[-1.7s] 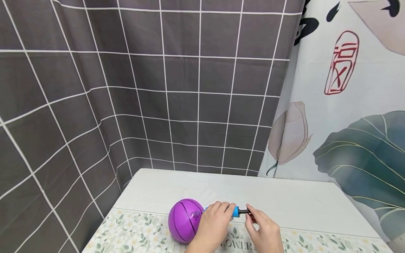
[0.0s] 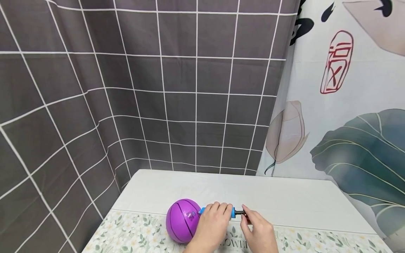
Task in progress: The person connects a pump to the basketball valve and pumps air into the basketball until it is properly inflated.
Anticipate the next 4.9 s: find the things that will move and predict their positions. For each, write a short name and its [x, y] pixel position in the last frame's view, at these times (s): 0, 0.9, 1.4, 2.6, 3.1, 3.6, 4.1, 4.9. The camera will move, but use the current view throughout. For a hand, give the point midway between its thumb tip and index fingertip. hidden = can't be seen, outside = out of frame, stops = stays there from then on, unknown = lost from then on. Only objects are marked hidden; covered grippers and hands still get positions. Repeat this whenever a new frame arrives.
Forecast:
blue hand pump: [220, 212] [214, 208] [210, 207] [215, 208] [215, 208] [217, 208] [218, 210] [213, 207]
left hand: [232, 213] [225, 209] [223, 208] [225, 209] [224, 209] [228, 209] [230, 210] [223, 208]
right hand: [246, 212] [270, 207] [263, 207] [262, 207] [272, 207] [256, 207] [245, 211] [269, 206]

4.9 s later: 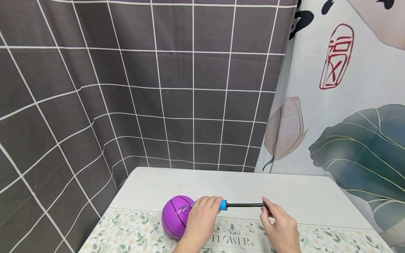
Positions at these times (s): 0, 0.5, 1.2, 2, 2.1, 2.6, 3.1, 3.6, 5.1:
left hand: [222, 206] [227, 208] [225, 207] [222, 206] [225, 207] [230, 211] [222, 205] stops
right hand: [267, 204] [250, 208] [260, 206] [261, 205] [254, 207] [245, 210] [266, 203] [259, 205] [264, 205]

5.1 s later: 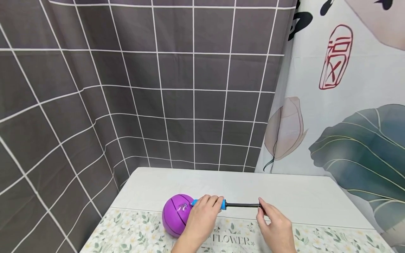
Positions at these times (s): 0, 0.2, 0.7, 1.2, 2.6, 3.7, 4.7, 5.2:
right hand: [264, 205] [256, 205] [244, 208] [263, 205] [251, 205] [246, 207] [267, 204] [247, 206]

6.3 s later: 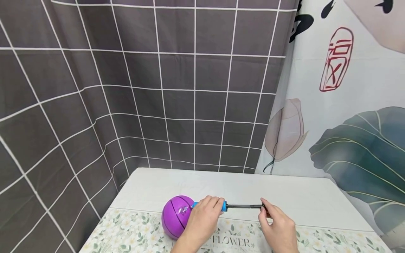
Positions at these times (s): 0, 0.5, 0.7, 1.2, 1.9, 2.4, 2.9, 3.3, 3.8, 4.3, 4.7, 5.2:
blue hand pump: [211, 206] [219, 210] [218, 212] [209, 207] [217, 209] [219, 212] [220, 212] [219, 210] [219, 211] [220, 209] stops
left hand: [226, 207] [234, 211] [233, 213] [224, 208] [232, 210] [235, 214] [230, 213] [212, 207] [200, 211] stops
right hand: [266, 205] [248, 209] [245, 211] [265, 207] [258, 208] [247, 213] [246, 212] [245, 211] [245, 211] [245, 209] [238, 209] [228, 209]

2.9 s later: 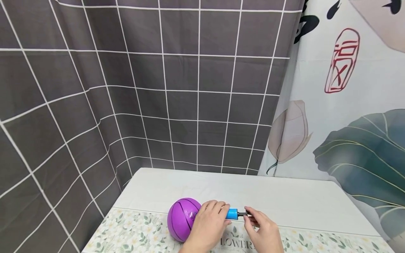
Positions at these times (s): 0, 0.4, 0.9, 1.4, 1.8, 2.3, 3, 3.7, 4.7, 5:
blue hand pump: [222, 213] [222, 212] [222, 212] [222, 210] [222, 208] [223, 209] [225, 209] [229, 208] [232, 210] [232, 212]
left hand: [232, 215] [215, 209] [203, 212] [202, 211] [202, 210] [204, 211] [205, 211] stops
right hand: [248, 214] [247, 213] [248, 213] [248, 211] [241, 210] [230, 210] [220, 211] [226, 211] [228, 214] [229, 215]

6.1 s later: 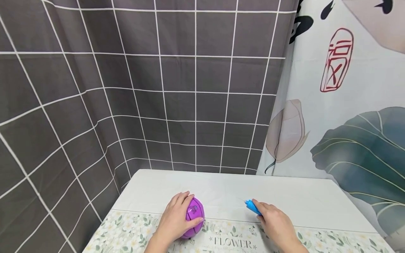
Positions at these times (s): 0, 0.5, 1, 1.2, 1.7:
blue hand pump: [261, 212] [274, 215] [291, 220] [294, 222] [292, 227]
right hand: [259, 211] [274, 214] [290, 220] [293, 224] [292, 230]

